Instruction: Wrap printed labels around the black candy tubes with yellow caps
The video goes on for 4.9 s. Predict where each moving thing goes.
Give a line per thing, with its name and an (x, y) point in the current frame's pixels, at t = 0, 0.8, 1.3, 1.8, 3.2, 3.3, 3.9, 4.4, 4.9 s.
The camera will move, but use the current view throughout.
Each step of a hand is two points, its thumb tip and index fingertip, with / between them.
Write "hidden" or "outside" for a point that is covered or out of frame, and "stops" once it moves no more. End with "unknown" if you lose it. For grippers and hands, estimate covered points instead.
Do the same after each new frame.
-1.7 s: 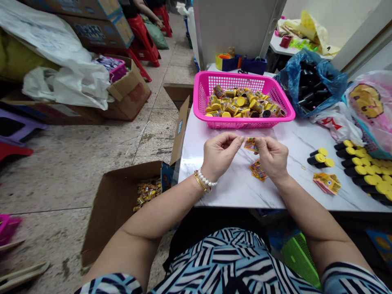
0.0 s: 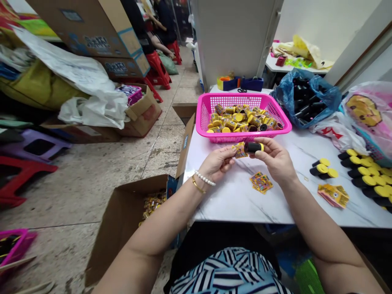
black candy tube with yellow cap: (254, 148) (249, 152) (252, 151) (255, 149) (246, 154) (245, 155) (241, 155) stops
left hand: (238, 150)/(239, 148) (238, 147)/(237, 148) (236, 146)/(235, 146) (237, 147)/(237, 146) (247, 155)/(246, 151) (247, 157)/(246, 152) (246, 157)/(245, 153) (242, 150)/(240, 148) (246, 158)/(243, 151)
right hand: (255, 152)/(256, 140) (249, 159)/(248, 146) (256, 155)/(256, 142) (257, 152)/(255, 139) (247, 161)/(248, 142) (249, 161)/(247, 143) (246, 163)/(247, 155) (247, 161)/(247, 151) (245, 162)/(248, 154)

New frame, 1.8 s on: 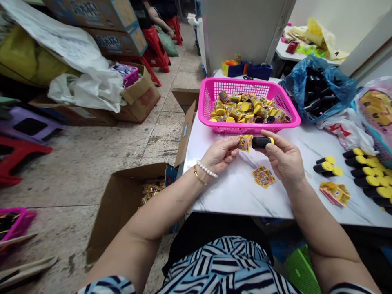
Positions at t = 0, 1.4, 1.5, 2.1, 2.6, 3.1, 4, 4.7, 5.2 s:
black candy tube with yellow cap: (262, 143) (252, 147) (251, 148) (246, 148) (248, 148) (247, 148) (244, 150) (249, 147) (249, 151)
yellow printed label sleeve: (246, 143) (247, 147) (247, 148) (244, 148) (246, 147) (245, 147) (243, 150) (248, 147) (249, 150)
left hand: (242, 139)/(242, 139) (253, 149)/(252, 144) (253, 150)/(252, 145) (252, 150)/(250, 146) (248, 143)/(245, 141) (252, 152)/(248, 143) (252, 149)/(246, 148) (247, 143)/(247, 147) (251, 140)/(248, 151)
right hand: (265, 145)/(263, 132) (253, 155)/(255, 134) (254, 155)/(254, 136) (251, 156)/(253, 148) (252, 155)/(253, 144) (249, 156)/(253, 147) (249, 153)/(251, 148) (254, 149)/(249, 140) (252, 154)/(254, 147)

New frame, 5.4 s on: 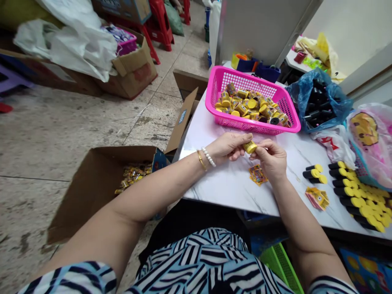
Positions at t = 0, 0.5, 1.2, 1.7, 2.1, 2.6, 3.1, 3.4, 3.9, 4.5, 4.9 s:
black candy tube with yellow cap: (315, 168) (315, 168) (315, 168) (315, 168) (315, 168) (317, 170) (280, 161) (281, 161) (282, 161) stops
yellow printed label sleeve: hidden hidden hidden hidden (261, 175) (261, 175) (255, 159) (249, 140) (252, 148) (256, 145) (256, 146)
left hand: (257, 135)/(250, 149) (253, 134)/(249, 151) (254, 135)/(249, 150) (258, 161)/(255, 158) (259, 171)/(259, 174) (259, 171)/(258, 173) (258, 157)/(256, 152) (250, 135)/(244, 130) (252, 143)/(248, 141) (251, 130)/(246, 136) (253, 133)/(251, 140)
right hand: (256, 149)/(258, 145) (254, 152)/(256, 147) (248, 148)/(250, 139) (303, 92)/(301, 96) (322, 147)/(326, 146) (314, 163)/(320, 164) (276, 161)/(277, 154) (266, 148)/(265, 144) (259, 136)/(259, 132) (261, 138)/(258, 149) (260, 139)/(256, 152)

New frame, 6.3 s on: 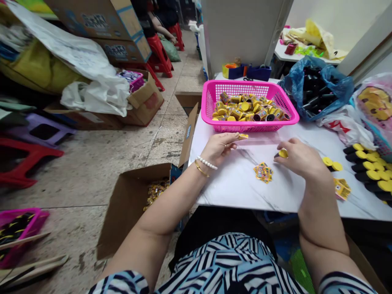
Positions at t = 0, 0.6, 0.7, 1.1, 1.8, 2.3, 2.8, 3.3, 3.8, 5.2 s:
black candy tube with yellow cap: (281, 154) (259, 139) (259, 138) (259, 141) (262, 141) (246, 145) (245, 144) (247, 149) (248, 151) (245, 151)
yellow printed label sleeve: (243, 136) (245, 140) (245, 139) (246, 140) (254, 138) (244, 145) (244, 142) (247, 148) stops
left hand: (241, 135)/(241, 136) (245, 138)/(246, 138) (245, 137)/(244, 138) (244, 135)/(241, 138) (246, 137)/(244, 133) (251, 146)/(250, 139) (252, 145)/(248, 144) (249, 137)/(250, 148) (251, 138)/(251, 152) (248, 135)/(246, 150)
right hand: (272, 155)/(276, 148) (259, 144)/(262, 133) (258, 144)/(262, 133) (257, 147)/(261, 137) (256, 149)/(264, 137) (253, 151)/(252, 141) (248, 151)/(251, 147) (252, 152)/(253, 145) (253, 151)/(256, 148) (246, 152)/(251, 144)

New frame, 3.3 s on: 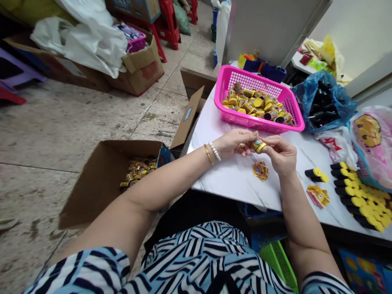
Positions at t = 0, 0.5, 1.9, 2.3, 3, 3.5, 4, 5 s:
black candy tube with yellow cap: (258, 145) (258, 147) (255, 145) (292, 108) hidden hidden hidden hidden
yellow printed label sleeve: (257, 144) (257, 146) (254, 144) (291, 109) hidden hidden hidden hidden
black candy tube with yellow cap: (313, 173) (313, 173) (313, 173) (305, 167) (288, 155) (254, 146) (252, 149) (280, 148)
left hand: (264, 132)/(259, 144) (265, 134)/(259, 148) (261, 131)/(254, 145) (263, 132)/(259, 142) (264, 166)/(264, 166) (252, 153)/(250, 147) (252, 152)/(250, 147) (264, 168)/(262, 170)
right hand: (261, 148)/(263, 142) (262, 147)/(265, 146) (256, 147)/(261, 140) (291, 117)/(300, 102) (289, 160)/(290, 150) (256, 147)/(254, 142) (253, 145)/(256, 144) (283, 145)/(286, 142)

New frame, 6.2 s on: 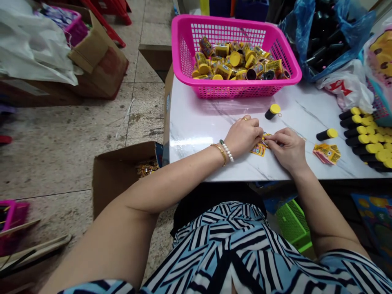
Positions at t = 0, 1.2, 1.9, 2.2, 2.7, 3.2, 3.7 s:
yellow printed label sleeve: (265, 140) (252, 106) (253, 107) (250, 111) (255, 106) (253, 108) (252, 109)
left hand: (261, 136)/(258, 138) (242, 105)/(244, 107) (246, 106)/(241, 107) (248, 110)/(243, 111) (246, 103)/(241, 115) (245, 102)/(240, 115) (243, 103)/(239, 108)
right hand: (267, 139)/(266, 138) (255, 98)/(246, 114) (257, 103)/(251, 120) (251, 109)/(245, 123) (257, 102)/(250, 119) (257, 105)/(250, 123) (253, 109)/(247, 124)

